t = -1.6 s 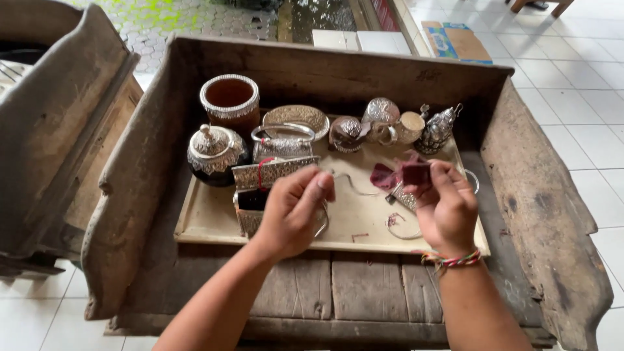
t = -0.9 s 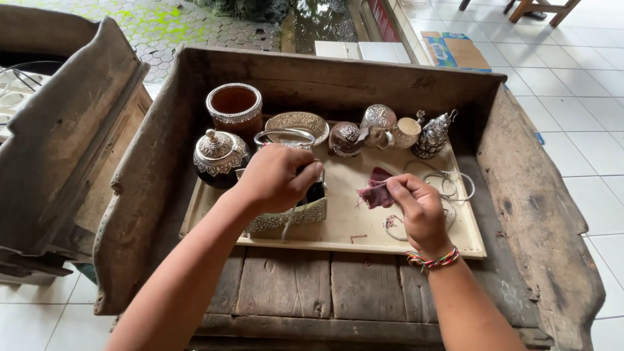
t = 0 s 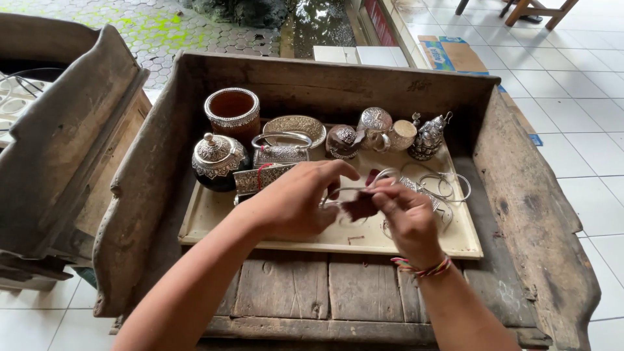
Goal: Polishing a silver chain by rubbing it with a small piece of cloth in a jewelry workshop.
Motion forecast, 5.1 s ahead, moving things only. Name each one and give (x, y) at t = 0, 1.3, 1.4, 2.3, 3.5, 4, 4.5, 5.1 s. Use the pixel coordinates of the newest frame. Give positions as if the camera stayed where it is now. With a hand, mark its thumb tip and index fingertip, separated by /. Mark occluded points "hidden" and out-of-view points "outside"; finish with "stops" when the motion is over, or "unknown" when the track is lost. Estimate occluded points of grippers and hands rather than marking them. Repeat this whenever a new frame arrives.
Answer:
silver snake chain: (353, 190) (395, 233) (399, 228) (374, 234) (361, 206) (356, 219) stops
small maroon polishing cloth: (360, 206) (440, 186) (445, 188) (355, 205) (366, 199) (354, 208) (356, 206) (355, 213)
left hand: (333, 208)/(353, 178) (353, 268)/(367, 252) (360, 261)/(367, 244) (347, 204)/(348, 203) (341, 205)/(347, 199) (343, 208)/(352, 203) stops
right hand: (376, 195)/(370, 196) (445, 169)/(436, 168) (447, 166)/(434, 169) (365, 195)/(368, 178) (371, 198)/(362, 190) (357, 205)/(349, 198) (359, 206)/(356, 193) (358, 209)/(354, 202)

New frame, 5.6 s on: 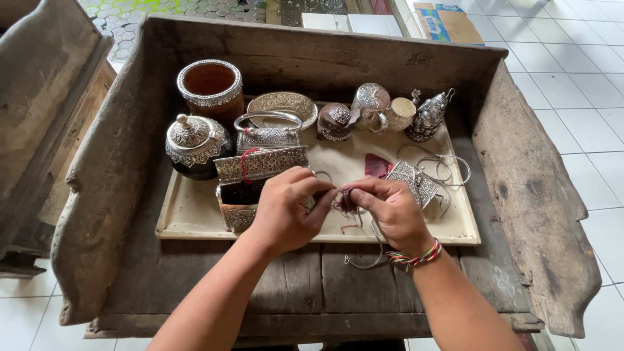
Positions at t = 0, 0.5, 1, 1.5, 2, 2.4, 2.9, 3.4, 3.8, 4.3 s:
silver snake chain: (353, 207) (344, 211) (348, 181) (346, 210) (346, 173) (349, 209) (320, 169) (353, 195) (342, 201) (354, 190)
small maroon polishing cloth: (346, 200) (342, 206) (420, 189) (350, 220) (439, 190) (368, 216) (409, 198) (369, 208) (399, 179) (334, 184)
left hand: (334, 191)/(331, 191) (335, 193)/(336, 198) (308, 185)/(308, 185) (345, 206)/(333, 223) (295, 163)/(293, 169) (352, 208)/(334, 217) (243, 151)/(246, 184) (348, 206)/(351, 180) (332, 201)/(331, 202) (348, 202)/(358, 198)
right hand: (352, 191)/(344, 187) (347, 194)/(338, 207) (424, 175)/(417, 191) (356, 207)/(357, 228) (449, 182)/(438, 204) (376, 206)/(358, 212) (419, 191)/(408, 198) (378, 198)/(365, 197) (411, 166)/(404, 186) (363, 194)/(357, 193)

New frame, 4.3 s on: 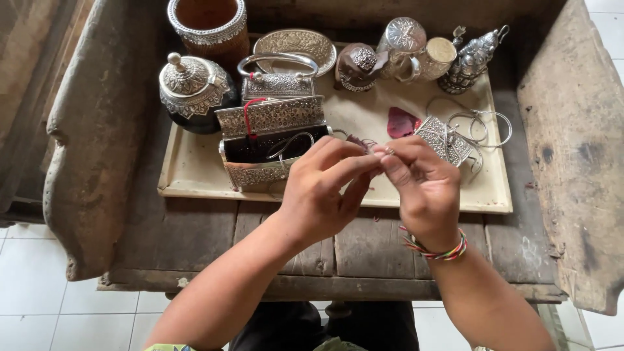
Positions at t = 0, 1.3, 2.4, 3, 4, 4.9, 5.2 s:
silver snake chain: (378, 151) (383, 153) (373, 171) (363, 159) (369, 189) (371, 183) (371, 184)
left hand: (371, 165)/(383, 161) (356, 157)/(375, 146) (384, 188)/(388, 183) (361, 163)/(360, 150) (370, 180)/(373, 182) (364, 185)/(369, 179) (371, 188)/(376, 175)
right hand: (388, 156)/(381, 154) (410, 148)/(404, 141) (392, 167)/(393, 143) (393, 157)/(383, 152) (374, 182)/(380, 157) (386, 198)/(383, 158) (373, 191)/(375, 180)

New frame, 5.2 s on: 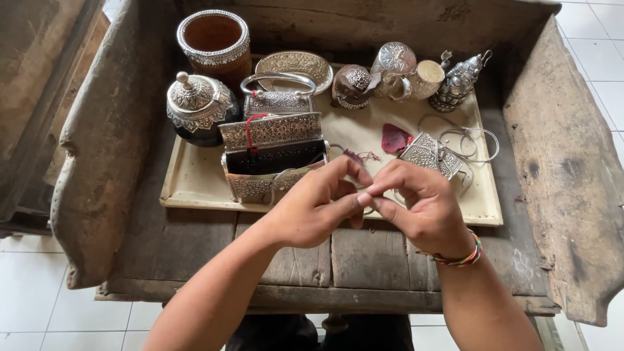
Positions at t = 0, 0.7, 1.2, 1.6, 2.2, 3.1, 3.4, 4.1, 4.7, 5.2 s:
silver snake chain: (367, 196) (310, 122) (380, 181) (370, 186) (364, 206) (341, 183) (355, 192) (351, 161) (335, 176) (286, 147)
left hand: (367, 200)/(371, 188) (216, 106)/(225, 68) (363, 186)/(384, 158) (353, 176)/(361, 145) (356, 192)/(378, 170) (329, 156)/(338, 141) (361, 176)/(370, 159) (356, 181)/(379, 173) (326, 167)/(333, 150) (255, 132)/(258, 120)
right hand: (369, 203)/(370, 193) (386, 166)/(382, 157) (394, 169)/(395, 166) (376, 165)/(373, 165) (372, 208)/(372, 206) (345, 214)/(340, 202) (356, 212)/(352, 214) (355, 203)/(353, 202) (386, 180)/(388, 175) (392, 172)/(380, 165)

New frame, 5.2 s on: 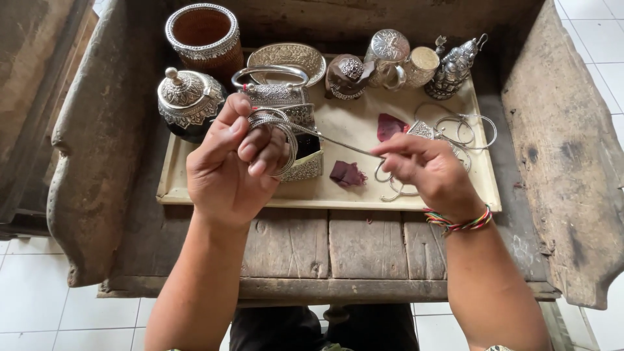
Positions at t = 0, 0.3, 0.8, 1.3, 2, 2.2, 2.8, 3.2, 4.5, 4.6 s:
silver snake chain: (276, 139) (248, 111) (332, 161) (368, 184) (339, 181) (334, 182) (323, 150) (346, 189) (343, 184) (344, 176)
left hand: (243, 126)/(244, 113) (210, 109)/(207, 90) (346, 182)/(365, 176) (360, 192)/(372, 181) (333, 161)/(343, 152) (328, 163)/(338, 153) (310, 144)/(322, 121) (369, 199)/(372, 171) (346, 186)/(352, 156) (346, 186)/(350, 152)
right hand: (385, 162)/(373, 156) (356, 217)/(343, 190) (398, 246)/(374, 248) (398, 145)/(405, 148) (379, 169)/(366, 162) (411, 167)/(400, 178) (340, 196)/(332, 183) (378, 178)/(380, 172) (342, 215)/(360, 142) (344, 203)/(360, 145)

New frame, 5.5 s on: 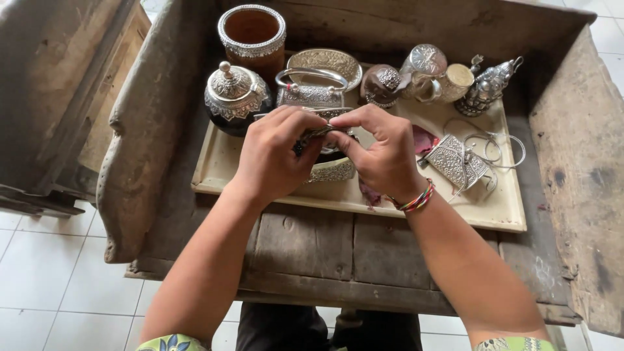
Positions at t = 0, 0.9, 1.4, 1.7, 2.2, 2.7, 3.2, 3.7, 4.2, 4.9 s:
silver snake chain: (314, 137) (314, 145) (311, 141) (307, 139) (311, 145) (308, 146) (306, 155) (306, 155) hidden hidden
ornate silver purse with hinged flap and red string: (312, 149) (312, 149) (312, 149) (312, 149) (312, 149) (312, 149) (311, 147) (308, 152) (306, 154) (307, 165)
left hand: (324, 135)/(325, 126) (322, 149)/(320, 127) (322, 141)/(325, 120) (311, 133)/(313, 121) (304, 130)/(313, 129) (304, 151)/(303, 136) (318, 161)/(296, 105) (275, 139)/(274, 121) (265, 122)/(270, 114) (288, 169)/(297, 153)
right hand: (328, 132)/(331, 120) (324, 141)/(326, 131) (325, 141)/(330, 131) (320, 151)/(326, 122) (324, 134)/(320, 134) (330, 151)/(323, 150) (320, 147)/(333, 104) (330, 147)/(331, 116) (335, 162)/(336, 138) (305, 191)/(309, 148)

